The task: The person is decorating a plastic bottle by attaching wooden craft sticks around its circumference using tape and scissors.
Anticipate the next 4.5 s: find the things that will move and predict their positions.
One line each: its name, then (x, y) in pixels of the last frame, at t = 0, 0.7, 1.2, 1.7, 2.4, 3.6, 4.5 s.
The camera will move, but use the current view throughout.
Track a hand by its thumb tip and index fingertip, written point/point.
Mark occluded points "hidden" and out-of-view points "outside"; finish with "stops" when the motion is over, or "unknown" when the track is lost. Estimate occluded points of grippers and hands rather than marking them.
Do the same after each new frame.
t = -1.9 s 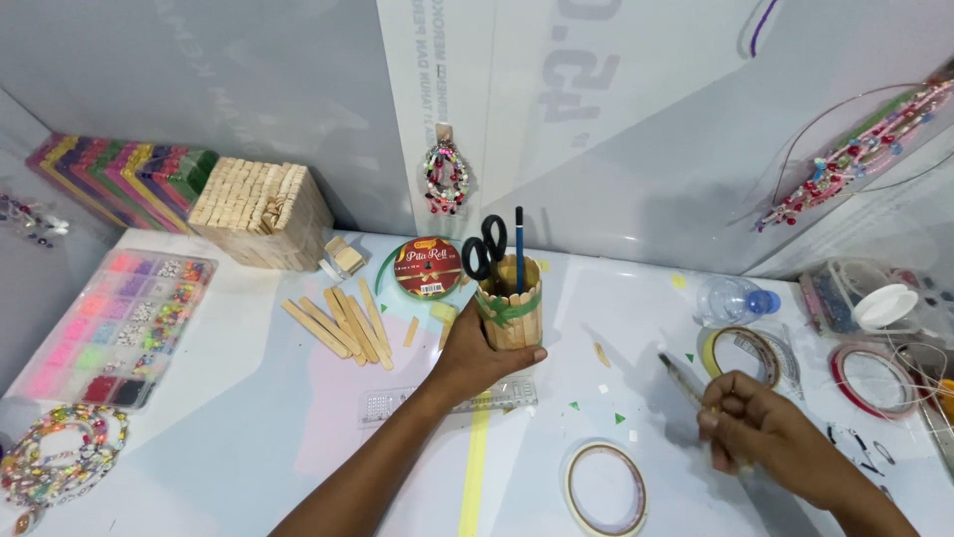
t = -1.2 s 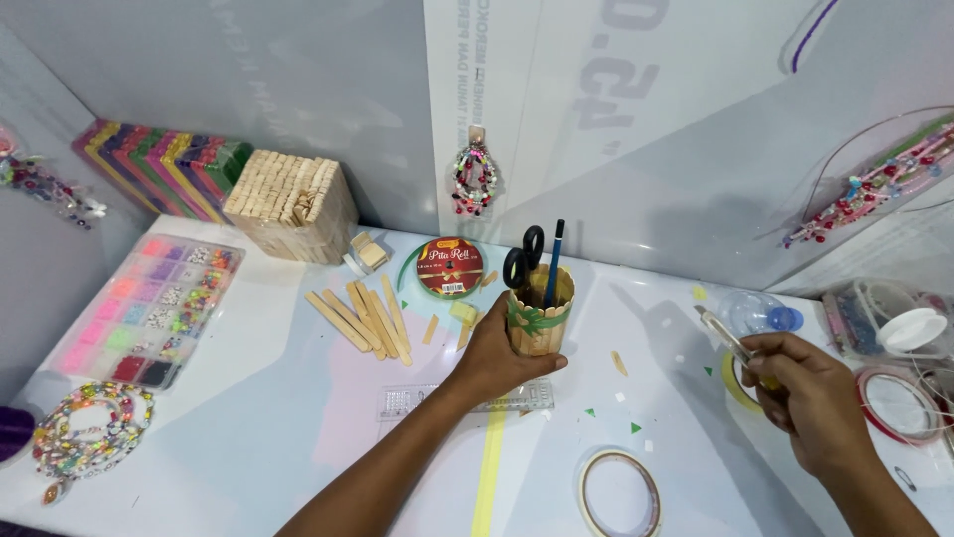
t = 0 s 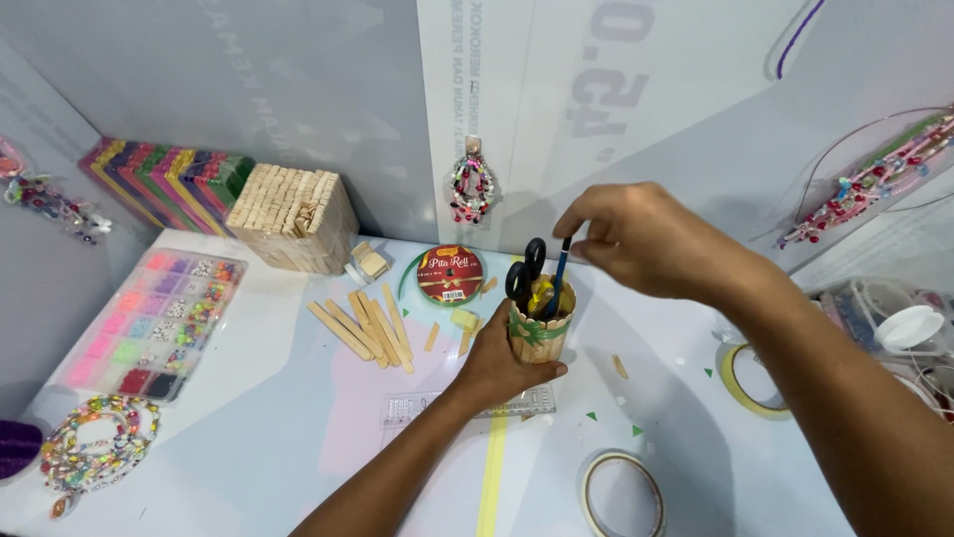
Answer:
craft-stick pencil holder with green ribbon: (540, 327) (536, 333) (533, 328) (534, 324) (324, 295) (272, 306) (271, 306)
yellow utility knife: (544, 294) (548, 298) (534, 289) (534, 289) (306, 261) (244, 277) (236, 274)
cut-off clear plastic bottle top: (749, 315) (749, 315) (752, 310) (755, 305) (684, 390) (635, 392) (635, 392)
blue bottle cap: (786, 317) (786, 317) (785, 315) (783, 312) (715, 404) hidden hidden
left hand: (563, 369)/(540, 317) (566, 372)/(542, 312) (563, 370)/(535, 310) (568, 363)/(537, 306) (373, 322)/(330, 281) (321, 330)/(257, 294) (313, 330)/(258, 290)
right hand: (579, 250)/(563, 239) (554, 293)/(549, 279) (705, 263)/(695, 246) (749, 333)/(775, 286) (681, 422)/(705, 389) (537, 390)/(533, 383) (390, 368)/(374, 363)

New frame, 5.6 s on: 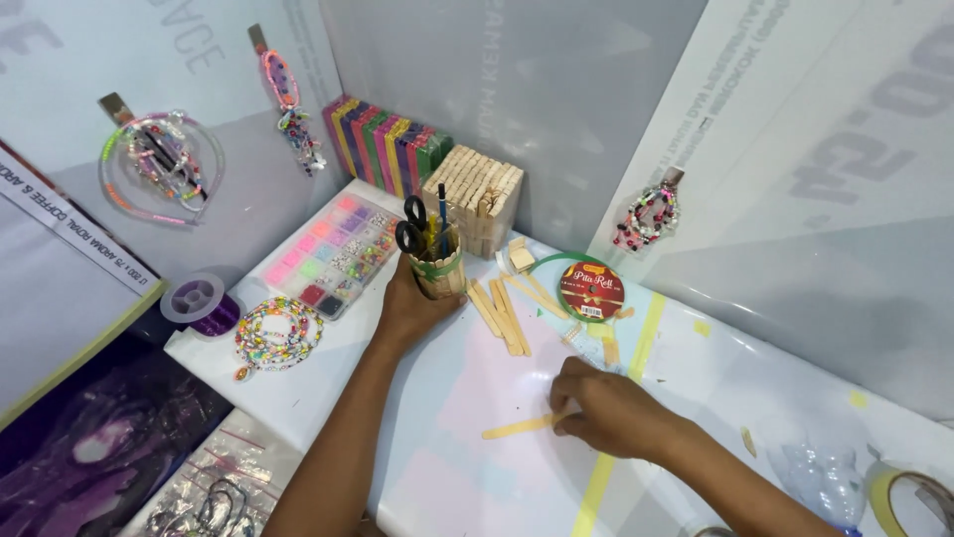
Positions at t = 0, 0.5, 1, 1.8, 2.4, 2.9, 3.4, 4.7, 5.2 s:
single wooden craft stick: (525, 427) (503, 271) (453, 217) hidden hidden hidden hidden hidden hidden
bunch of loose wooden craft sticks: (502, 313) (502, 313) (502, 313) (502, 313) (502, 313) (522, 299) (516, 302) (627, 356) (627, 356)
left hand: (466, 297)/(428, 250) (470, 297)/(428, 246) (465, 297)/(424, 243) (464, 298)/(422, 244) (450, 291)/(412, 246) (455, 295)/(419, 247) (461, 298)/(420, 247) (404, 309)/(381, 260) (645, 407)/(650, 386)
right hand: (562, 431)/(564, 416) (534, 255)/(522, 261) (463, 220)/(446, 203) (449, 238)/(452, 247) (520, 327)/(524, 300) (534, 330)/(542, 316) (503, 319)/(502, 308) (788, 450)/(787, 427) (777, 489)/(816, 424)

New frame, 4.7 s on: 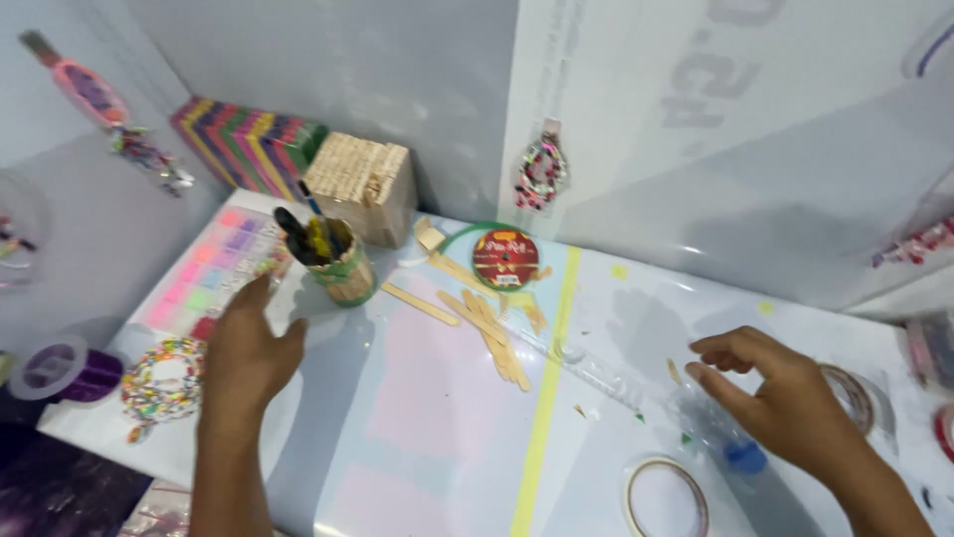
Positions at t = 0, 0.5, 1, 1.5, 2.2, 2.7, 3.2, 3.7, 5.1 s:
cut-off clear plastic bottle top: (713, 422) (713, 422) (793, 386) (754, 397) (754, 397) (754, 397) (754, 397) (754, 397) (639, 360)
blue bottle cap: (745, 455) (745, 455) (745, 455) (745, 455) (745, 455) (745, 455) (745, 455) hidden (669, 394)
clear plastic ruler: (578, 367) (578, 367) (574, 376) (577, 323) (533, 277) (537, 280) (554, 295) (531, 354) (539, 346)
left hand: (300, 321)/(265, 273) (563, 366)/(566, 344) (583, 380)/(596, 365) (572, 311)/(594, 313) (516, 272)/(528, 257) (519, 276)/(532, 260) (534, 290)/(550, 275) (540, 349)/(568, 345) (628, 365)/(621, 361)
right hand: (698, 377)/(695, 354) (696, 415)/(725, 343) (752, 396)/(811, 345) (680, 378)/(676, 371) (590, 308)/(582, 285) (577, 423)/(616, 368) (514, 469)/(557, 400) (747, 406)/(803, 390) (652, 405)/(685, 354)

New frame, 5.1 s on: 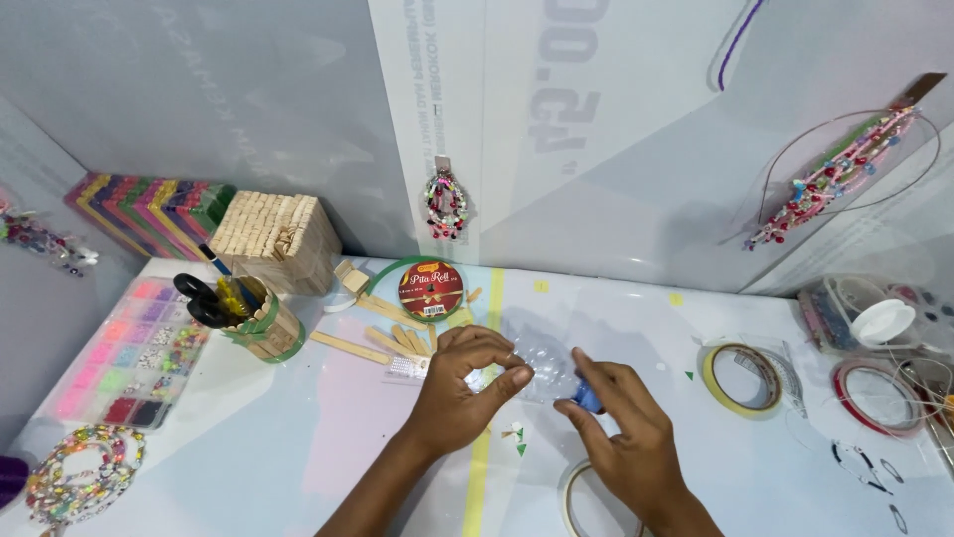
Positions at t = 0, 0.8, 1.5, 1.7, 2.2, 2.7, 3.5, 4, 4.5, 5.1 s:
cut-off clear plastic bottle top: (543, 367) (529, 366) (528, 360) (525, 365) (523, 357) (479, 339) (495, 358) (516, 364) (508, 368) (516, 363)
blue bottle cap: (590, 394) (574, 393) (574, 387) (569, 391) (570, 380) (640, 363) (661, 408) (674, 437) stops
left hand: (530, 373)/(527, 370) (499, 353)/(511, 382) (509, 362)/(519, 384) (510, 371)/(514, 385) (502, 356)/(517, 376) (434, 326)/(449, 348) (448, 357)/(476, 379) (483, 373)/(503, 389) (487, 362)/(499, 394) (493, 365)/(503, 386)
right hand: (561, 407)/(578, 354) (557, 418)/(579, 355) (560, 406)/(570, 363) (564, 405)/(555, 372) (557, 403)/(571, 364) (617, 381)/(634, 347) (603, 400)/(586, 373) (526, 407)/(549, 345) (524, 410)/(537, 347) (543, 402)/(550, 352)

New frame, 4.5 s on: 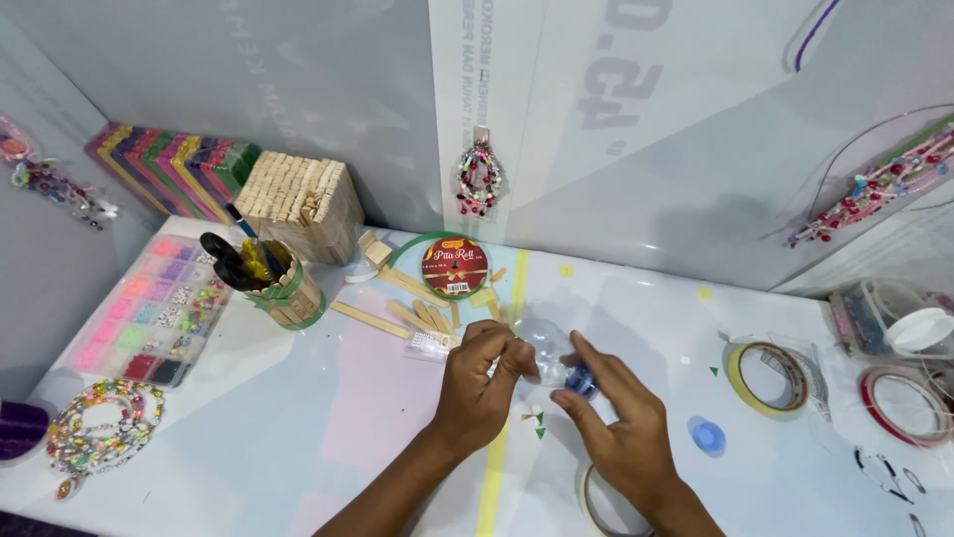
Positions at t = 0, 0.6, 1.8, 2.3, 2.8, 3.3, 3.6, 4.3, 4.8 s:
cut-off clear plastic bottle top: (544, 352) (550, 348) (549, 332) (551, 340) (574, 330) (568, 327) (566, 329) (570, 326) (576, 331)
left hand: (527, 345)/(534, 378) (531, 348)/(539, 370) (554, 364)/(517, 284) (557, 369)/(549, 314) (565, 380)/(567, 353) (577, 387)/(559, 372) (579, 389)/(540, 381) (566, 375)/(571, 397) (558, 373)/(578, 394)
right hand: (558, 396)/(576, 333) (575, 389)/(582, 339) (564, 393)/(579, 362) (539, 404)/(545, 382) (559, 388)/(550, 363) (576, 373)/(560, 368) (575, 374)/(557, 380) (570, 383)/(583, 378) (561, 390)/(590, 389)

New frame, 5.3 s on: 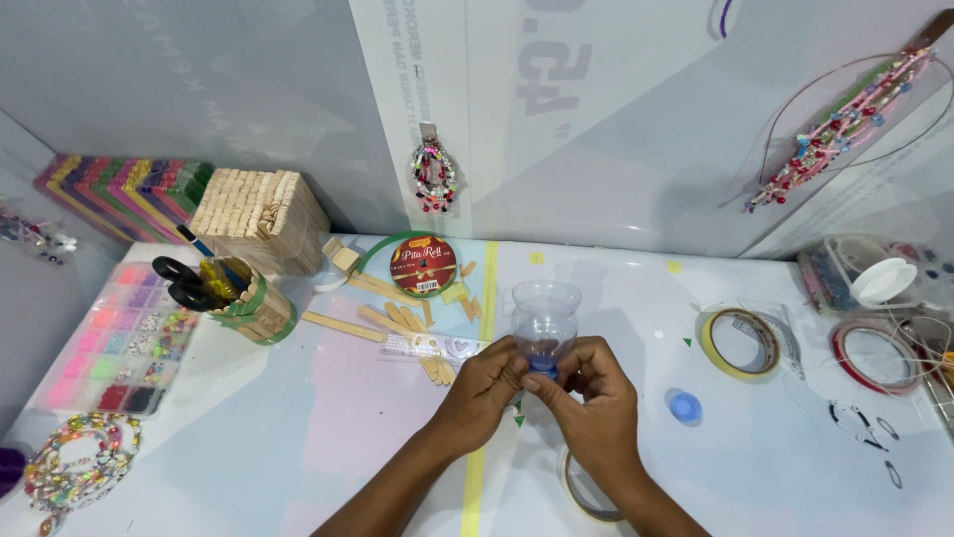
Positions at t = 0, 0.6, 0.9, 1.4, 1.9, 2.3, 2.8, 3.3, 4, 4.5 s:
cut-off clear plastic bottle top: (544, 318) (546, 320) (542, 317) (508, 311) (439, 274) (445, 284) (465, 288) (475, 284) (417, 249) (368, 242)
blue bottle cap: (684, 406) (684, 406) (684, 406) (684, 406) (671, 400) (619, 352) (642, 344) (646, 345) (655, 350) (656, 351)
left hand: (522, 356)/(517, 392) (525, 360)/(540, 379) (522, 358)/(540, 382) (494, 336)/(526, 326) (477, 320)/(475, 291) (471, 326)/(481, 283) (479, 334)/(493, 291) (485, 333)/(503, 303) (396, 282)/(415, 294) (351, 276)/(383, 281)
right hand: (529, 377)/(562, 377) (523, 379)/(556, 383) (520, 386)/(537, 370) (560, 368)/(556, 350) (664, 417)/(655, 388) (621, 363)/(608, 349) (632, 347)/(627, 337) (639, 347)/(630, 336) (645, 351)/(642, 326) (494, 368)/(491, 343)

